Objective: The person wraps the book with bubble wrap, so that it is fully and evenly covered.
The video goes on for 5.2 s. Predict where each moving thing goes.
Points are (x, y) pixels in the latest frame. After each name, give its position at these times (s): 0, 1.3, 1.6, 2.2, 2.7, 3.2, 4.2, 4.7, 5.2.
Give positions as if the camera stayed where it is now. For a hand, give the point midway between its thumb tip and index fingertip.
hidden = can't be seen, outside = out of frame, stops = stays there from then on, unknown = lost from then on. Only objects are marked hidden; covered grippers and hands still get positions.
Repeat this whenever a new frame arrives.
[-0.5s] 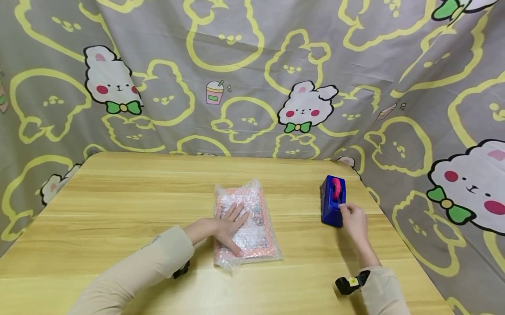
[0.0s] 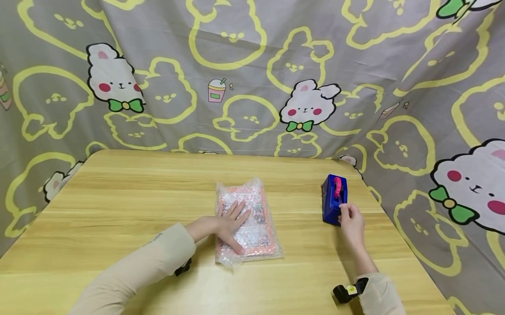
strip of clear tape: (341, 201) (345, 219) (346, 222) (345, 214) (345, 214) (345, 214) (343, 216) (319, 212) (283, 213)
right hand: (344, 207) (347, 224) (348, 222) (346, 214) (345, 216) (346, 218) (343, 218) (320, 214) (285, 222)

